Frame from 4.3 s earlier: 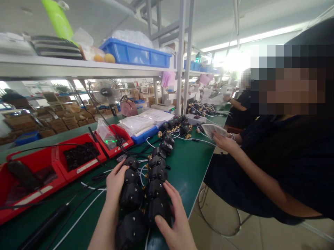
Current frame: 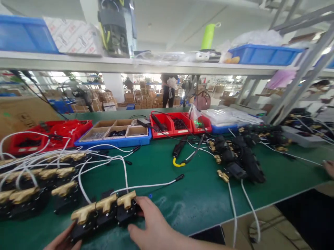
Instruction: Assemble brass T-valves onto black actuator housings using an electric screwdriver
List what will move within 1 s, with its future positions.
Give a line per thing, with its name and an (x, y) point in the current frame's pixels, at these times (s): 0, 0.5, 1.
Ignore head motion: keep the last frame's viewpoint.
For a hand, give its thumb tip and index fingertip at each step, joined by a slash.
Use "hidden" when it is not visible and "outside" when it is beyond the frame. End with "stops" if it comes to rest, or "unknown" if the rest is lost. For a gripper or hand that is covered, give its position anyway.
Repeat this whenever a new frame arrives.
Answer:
group of three brass-valve actuators: (106, 212) (162, 193) (168, 185)
right hand: (130, 230)/(125, 202) (180, 203)/(176, 187) (184, 198)/(182, 178)

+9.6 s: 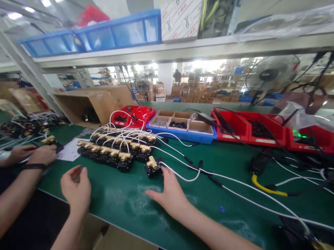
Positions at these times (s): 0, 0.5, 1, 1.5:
single black actuator with brass T-valve: (153, 167) (149, 169) (140, 168) (138, 165)
left hand: (86, 166)/(80, 166) (81, 149)/(75, 149) (84, 146)/(81, 147) (86, 146)/(84, 147)
right hand: (148, 191)/(160, 166) (146, 178)/(152, 165) (137, 176)/(142, 163) (136, 174)/(140, 162)

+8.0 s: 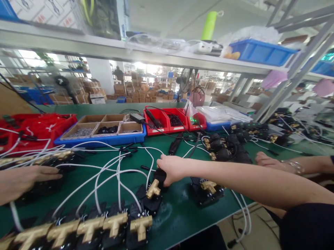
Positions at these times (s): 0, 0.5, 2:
single black actuator with brass T-valve: (154, 192) (153, 192) (175, 188)
row of six brass-valve actuators: hidden (75, 240) (84, 237)
right hand: (166, 188)/(160, 168) (173, 189)/(162, 178) (139, 238)/(135, 212)

